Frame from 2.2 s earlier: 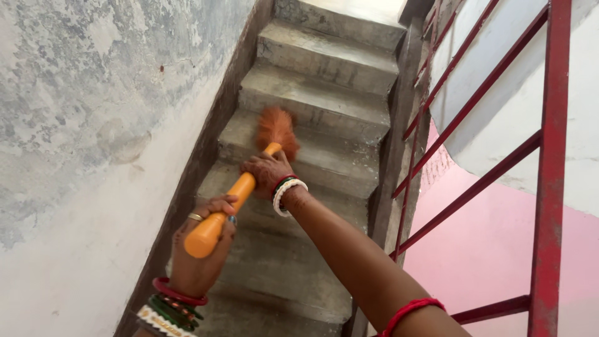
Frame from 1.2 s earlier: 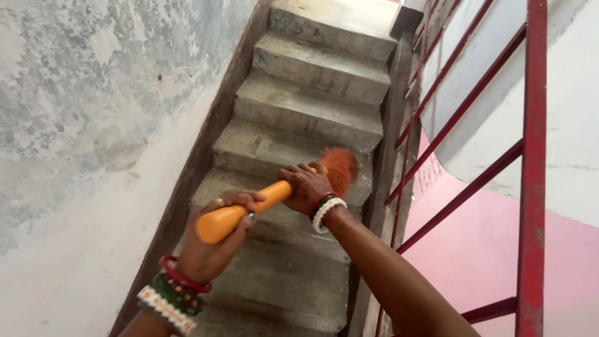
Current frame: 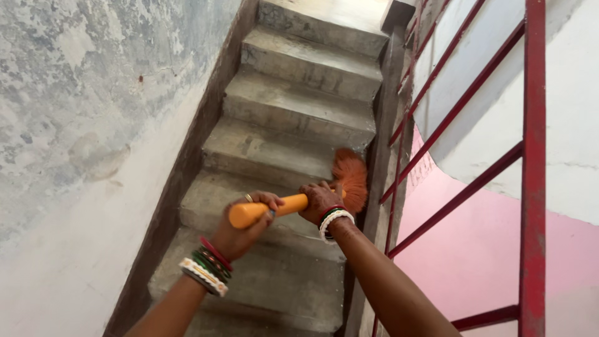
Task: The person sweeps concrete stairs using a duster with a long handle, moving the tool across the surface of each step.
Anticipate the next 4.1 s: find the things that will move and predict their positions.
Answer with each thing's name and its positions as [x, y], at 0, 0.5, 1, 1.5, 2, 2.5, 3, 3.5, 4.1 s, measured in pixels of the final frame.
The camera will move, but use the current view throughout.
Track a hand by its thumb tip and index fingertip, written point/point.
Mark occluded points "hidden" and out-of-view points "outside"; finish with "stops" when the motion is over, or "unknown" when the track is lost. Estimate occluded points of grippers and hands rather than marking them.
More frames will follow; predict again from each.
orange long-handled duster: [301, 201] [234, 172] [244, 205] [290, 206] [229, 184] [214, 201] [284, 205] [261, 187] [208, 207]
left hand: [271, 213]/[274, 209] [172, 206]/[175, 196] [219, 241]/[221, 232] [250, 225]/[255, 222] [160, 233]/[164, 220] [192, 251]/[189, 239] [250, 228]/[253, 223] [188, 193]/[198, 188] [173, 255]/[175, 242]
right hand: [301, 209]/[301, 197] [235, 178]/[236, 165] [248, 210]/[241, 198] [290, 214]/[288, 201] [229, 191]/[228, 177] [217, 208]/[212, 197] [284, 213]/[283, 202] [257, 195]/[261, 182] [212, 215]/[209, 204]

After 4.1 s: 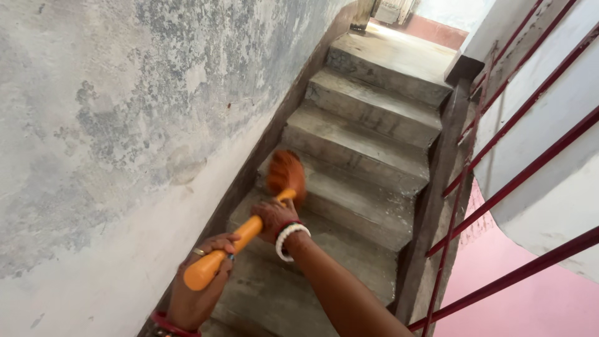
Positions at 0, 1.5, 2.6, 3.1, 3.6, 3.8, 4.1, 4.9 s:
orange long-handled duster: [257, 222] [291, 148] [292, 127] [304, 161] [327, 161] [336, 164] [319, 136] [307, 160]
left hand: [226, 261]/[231, 249] [276, 185]/[277, 173] [265, 136]/[273, 127] [296, 178]/[297, 168] [310, 165]/[312, 161] [308, 163]/[313, 159] [293, 143]/[298, 134] [291, 166]/[293, 157]
right hand: [256, 230]/[255, 219] [286, 153]/[284, 143] [285, 145]/[285, 132] [297, 178]/[294, 168] [320, 176]/[321, 168] [328, 179]/[330, 169] [312, 155]/[313, 144] [301, 177]/[301, 169]

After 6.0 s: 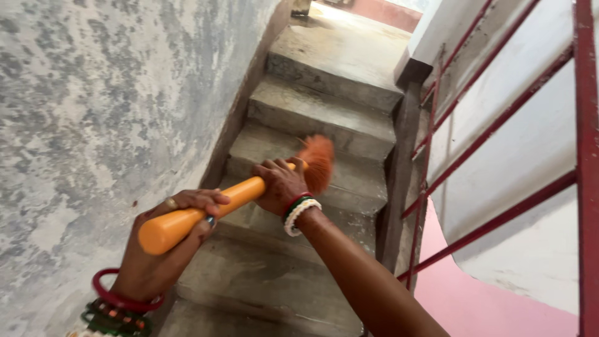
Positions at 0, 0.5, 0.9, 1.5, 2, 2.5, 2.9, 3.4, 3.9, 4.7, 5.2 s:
orange long-handled duster: [256, 185] [225, 206] [294, 214] [292, 201] [220, 209] [264, 210] [304, 214] [255, 179] [208, 197] [288, 212] [271, 198]
left hand: [208, 224]/[214, 214] [188, 246]/[191, 235] [262, 238]/[265, 232] [241, 224]/[249, 218] [185, 266]/[188, 256] [227, 242]/[231, 233] [260, 227]/[266, 221] [184, 210]/[196, 202] [162, 230]/[166, 221] [244, 229]/[249, 224] [196, 203]/[206, 197]
right hand: [254, 195]/[255, 179] [226, 215]/[223, 202] [290, 222]/[292, 212] [285, 207]/[289, 194] [222, 215]/[214, 203] [262, 218]/[262, 208] [303, 220]/[303, 210] [251, 190]/[252, 172] [209, 205]/[204, 191] [290, 219]/[289, 210] [269, 207]/[273, 193]

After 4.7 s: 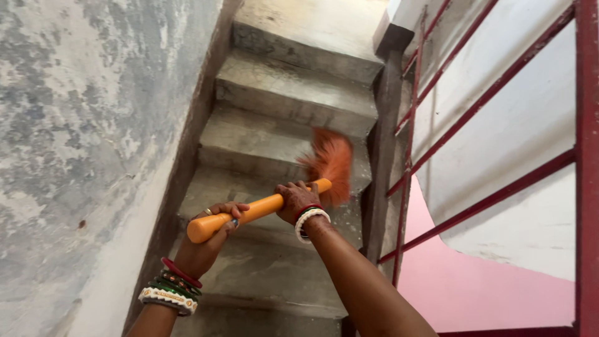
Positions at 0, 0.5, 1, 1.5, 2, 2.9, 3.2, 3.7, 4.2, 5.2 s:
orange long-handled duster: [278, 200] [259, 191] [211, 200] [251, 209] [292, 213] [208, 211] [237, 218] [291, 219] [210, 200] [271, 211]
left hand: [232, 224]/[237, 219] [174, 207]/[185, 200] [164, 261]/[166, 252] [211, 257]/[213, 247] [246, 237]/[250, 233] [175, 272]/[175, 262] [201, 272]/[203, 262] [246, 249]/[253, 242] [164, 285]/[160, 270] [237, 252]/[240, 244]
right hand: [280, 207]/[278, 197] [257, 198]/[261, 183] [212, 209]/[207, 196] [250, 216]/[247, 206] [288, 218]/[289, 211] [212, 215]/[205, 202] [242, 221]/[236, 211] [290, 220]/[289, 211] [214, 198]/[208, 188] [270, 214]/[268, 202]

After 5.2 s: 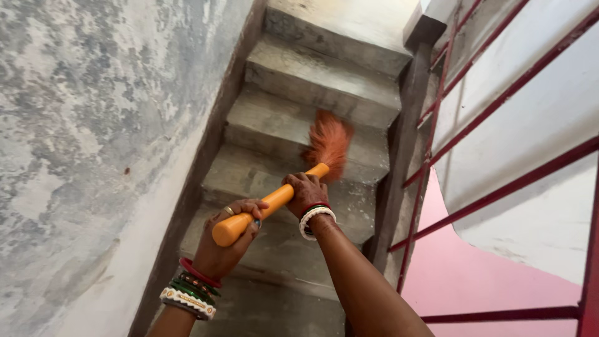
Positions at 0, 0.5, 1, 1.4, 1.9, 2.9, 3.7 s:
orange long-handled duster: [287, 191] [253, 174] [218, 204] [245, 199] [302, 199] [240, 192] [304, 201]
left hand: [254, 224]/[257, 216] [211, 235]/[213, 222] [199, 262]/[195, 249] [227, 256]/[223, 246] [266, 240]/[269, 231] [219, 248]/[219, 237] [257, 227]/[261, 220]
right hand: [285, 197]/[284, 186] [255, 173]/[251, 163] [221, 208]/[213, 198] [246, 203]/[240, 193] [297, 204]/[297, 194] [243, 196]/[237, 189] [302, 203]/[303, 194]

